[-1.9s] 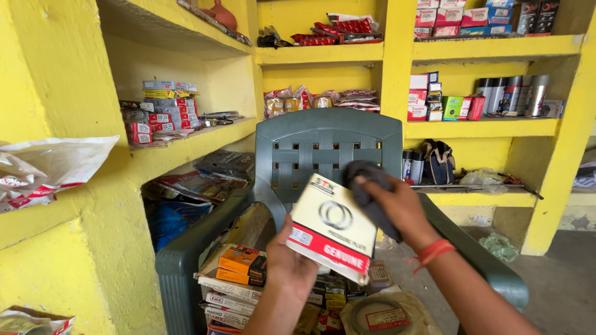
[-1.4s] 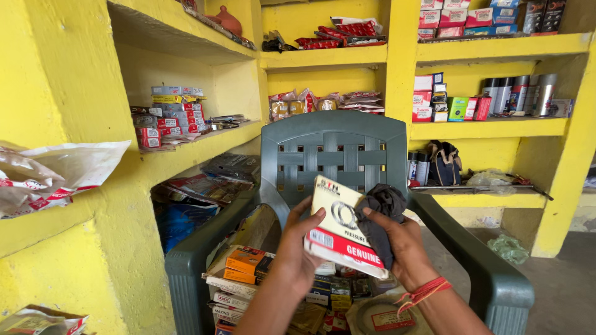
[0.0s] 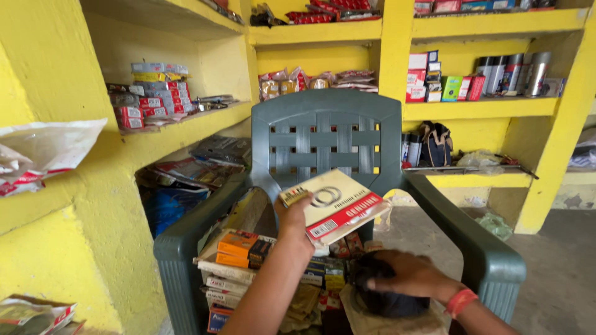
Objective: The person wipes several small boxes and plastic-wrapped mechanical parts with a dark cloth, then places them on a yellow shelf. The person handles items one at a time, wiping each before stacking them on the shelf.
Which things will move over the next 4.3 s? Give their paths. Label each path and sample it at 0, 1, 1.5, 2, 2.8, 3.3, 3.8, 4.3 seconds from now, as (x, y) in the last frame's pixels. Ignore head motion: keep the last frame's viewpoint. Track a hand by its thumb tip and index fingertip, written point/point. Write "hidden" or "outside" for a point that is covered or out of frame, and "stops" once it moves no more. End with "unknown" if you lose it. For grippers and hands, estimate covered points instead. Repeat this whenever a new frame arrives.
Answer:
dark grey cloth: (384, 287) (380, 279) (380, 279) (380, 279) (380, 279) (382, 301) (399, 278) (399, 287)
cream and red STN pressure plate box: (333, 205) (359, 201) (249, 209) (237, 232) (226, 248) stops
flat white and red plastic parts packet: (391, 316) (391, 316) (391, 316) (391, 316) (391, 316) (391, 316) (391, 316) (387, 293)
left hand: (311, 197)/(292, 194) (326, 207)/(331, 206) (217, 202)/(222, 210) (207, 226)/(201, 224) (195, 205)/(176, 210) (360, 266)/(342, 238) (370, 315)/(354, 302) (368, 310)/(367, 303)
right hand: (374, 283)/(378, 256) (401, 190)/(388, 170) (286, 209)/(281, 212) (269, 230)/(273, 236) (284, 220)/(288, 236) (358, 293)/(354, 260) (407, 300)/(406, 271) (409, 315)/(409, 285)

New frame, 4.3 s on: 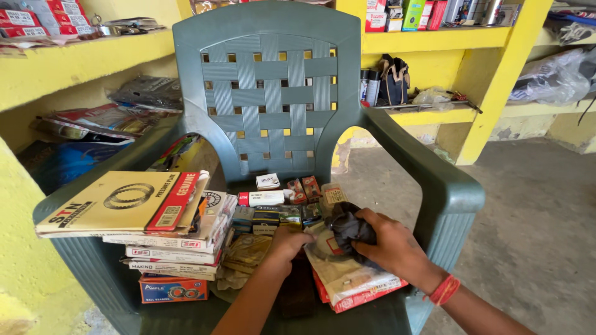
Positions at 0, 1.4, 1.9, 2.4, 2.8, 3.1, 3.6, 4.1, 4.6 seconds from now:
dark grey cloth: (350, 226) (357, 142) (276, 140) (247, 112) (194, 139) (237, 105) (240, 101) (300, 128) (301, 122)
flat white and red plastic parts packet: (343, 256) (277, 240) (251, 224) (211, 243) (206, 224) (173, 222) (210, 218) (170, 160) (195, 153)
left hand: (312, 239)/(312, 231) (247, 164)/(274, 156) (255, 145)/(266, 142) (241, 140)/(266, 140) (235, 145)/(256, 137) (237, 143)/(259, 143) (268, 152)/(275, 151) (216, 129)/(227, 135) (234, 138)/(236, 130)
right hand: (356, 245)/(357, 215) (345, 154)/(353, 133) (289, 154)/(300, 129) (266, 135)/(286, 102) (246, 170)/(260, 136) (262, 107)/(275, 106) (268, 116)/(275, 109) (304, 127)/(310, 121) (301, 126)/(302, 119)

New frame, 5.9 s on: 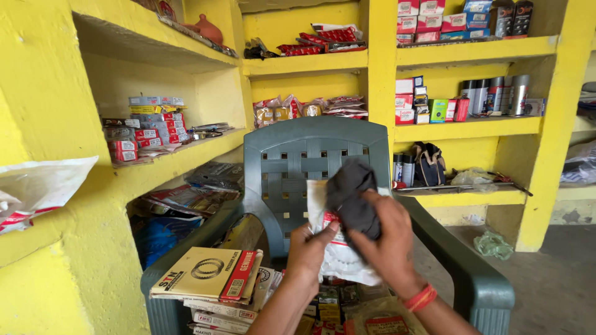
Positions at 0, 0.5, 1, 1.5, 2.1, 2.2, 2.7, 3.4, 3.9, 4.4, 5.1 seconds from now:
dark grey cloth: (354, 197) (395, 224) (381, 216) (320, 247) (258, 250) (253, 273) (335, 228) outside stops
flat white and red plastic parts packet: (343, 237) (333, 226) (344, 226) (301, 239) (317, 266) (335, 257) (335, 269) (252, 225) (229, 215) (223, 253) (217, 264)
left hand: (336, 225)/(333, 228) (319, 219)/(324, 227) (335, 224)/(331, 233) (280, 222)/(328, 200) (302, 250)/(324, 223) (304, 262)/(314, 227) (304, 262)/(341, 247) (211, 209)/(250, 188) (174, 195)/(231, 193) (195, 248)/(191, 244) (183, 230)/(175, 235)
right hand: (353, 231)/(365, 197) (402, 209)/(389, 215) (378, 226)/(373, 218) (372, 256)/(345, 234) (334, 260)/(325, 210) (319, 287)/(303, 238) (364, 231)/(367, 206) (339, 287)/(339, 266) (264, 206)/(262, 213) (263, 244)/(264, 245) (273, 242)/(271, 246)

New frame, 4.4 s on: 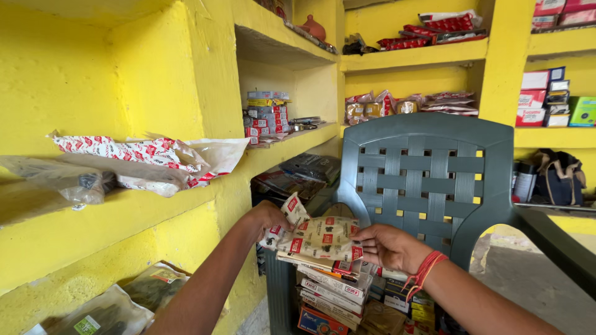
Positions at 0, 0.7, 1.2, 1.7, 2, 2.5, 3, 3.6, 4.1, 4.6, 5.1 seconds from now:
dark grey cloth: (466, 316) (466, 316) (466, 316) (467, 315) (484, 269) (488, 271) (490, 275) (493, 286) (495, 283) (500, 275) (472, 269)
flat white and red plastic parts packet: (315, 236) (311, 245) (286, 254) stops
crumpled clear and white plastic parts packet: (489, 330) (489, 330) (489, 330) (489, 330) (489, 330) (489, 330) (487, 315) (489, 321) (493, 321) (479, 295) (459, 281)
left hand: (294, 228)/(290, 224) (287, 211)/(280, 215) (365, 231)/(349, 219) (450, 318)/(438, 311) (435, 296)/(434, 322) outside outside outside outside (431, 299)/(427, 298) (419, 273)/(414, 273)
right hand: (353, 235)/(354, 236) (365, 234)/(361, 238) (418, 254)/(413, 251) outside/(452, 309) (480, 296)/(486, 273) (487, 294)/(495, 270) (493, 300)/(499, 276) (492, 307)/(501, 287) (491, 305)/(500, 285) (505, 280)/(499, 276) (473, 268)/(466, 271)

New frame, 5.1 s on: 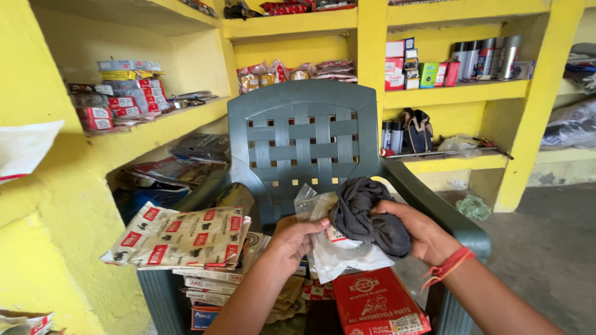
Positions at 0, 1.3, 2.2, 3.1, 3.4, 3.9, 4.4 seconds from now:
dark grey cloth: (369, 214) (390, 172) (361, 203) (353, 174) (375, 184) (323, 203) (303, 236)
crumpled clear and white plastic parts packet: (343, 242) (276, 234) (276, 242) (267, 244) (270, 241) (278, 249) (278, 252)
left hand: (329, 223)/(324, 224) (259, 212)/(301, 195) (270, 218)/(308, 205) (269, 218)/(310, 204) (263, 225)/(307, 200) (276, 232)/(312, 212) (279, 221)/(315, 201)
right hand: (376, 209)/(370, 213) (407, 177)/(394, 142) (353, 197)/(349, 176) (352, 171)/(345, 152) (371, 177)/(361, 152) (327, 202)/(331, 176) (312, 267)/(299, 235)

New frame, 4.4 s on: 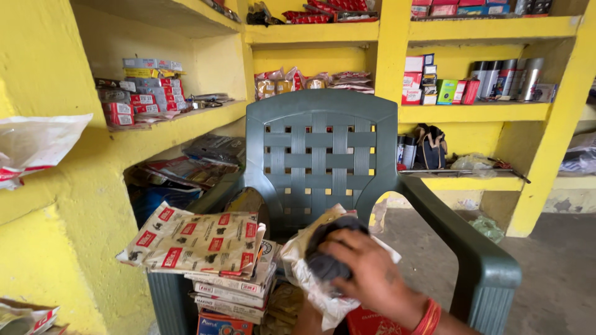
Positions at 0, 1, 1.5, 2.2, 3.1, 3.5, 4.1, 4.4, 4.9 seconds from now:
dark grey cloth: (331, 249) (412, 221) (352, 232) (429, 241) (381, 193) (301, 178) (281, 195) (322, 187) (286, 210)
crumpled clear and white plastic parts packet: (331, 265) (316, 239) (320, 245) (329, 235) (303, 214) (272, 208) (270, 210) (301, 214) (334, 226)
left hand: (302, 232)/(339, 215) (280, 229)/(317, 209) (280, 225)/(316, 203) (288, 219)/(318, 205) (272, 193)/(301, 179) (249, 179)/(274, 163) (245, 188)/(275, 178) (256, 191)/(306, 174) (279, 214)/(318, 195)
right hand: (336, 282)/(324, 248) (373, 241)/(342, 226) (381, 217)/(320, 201) (418, 254)/(378, 229) (384, 193)/(350, 172) (309, 184)/(301, 152) (289, 212)/(281, 179) (331, 194)/(331, 164) (298, 226)/(286, 194)

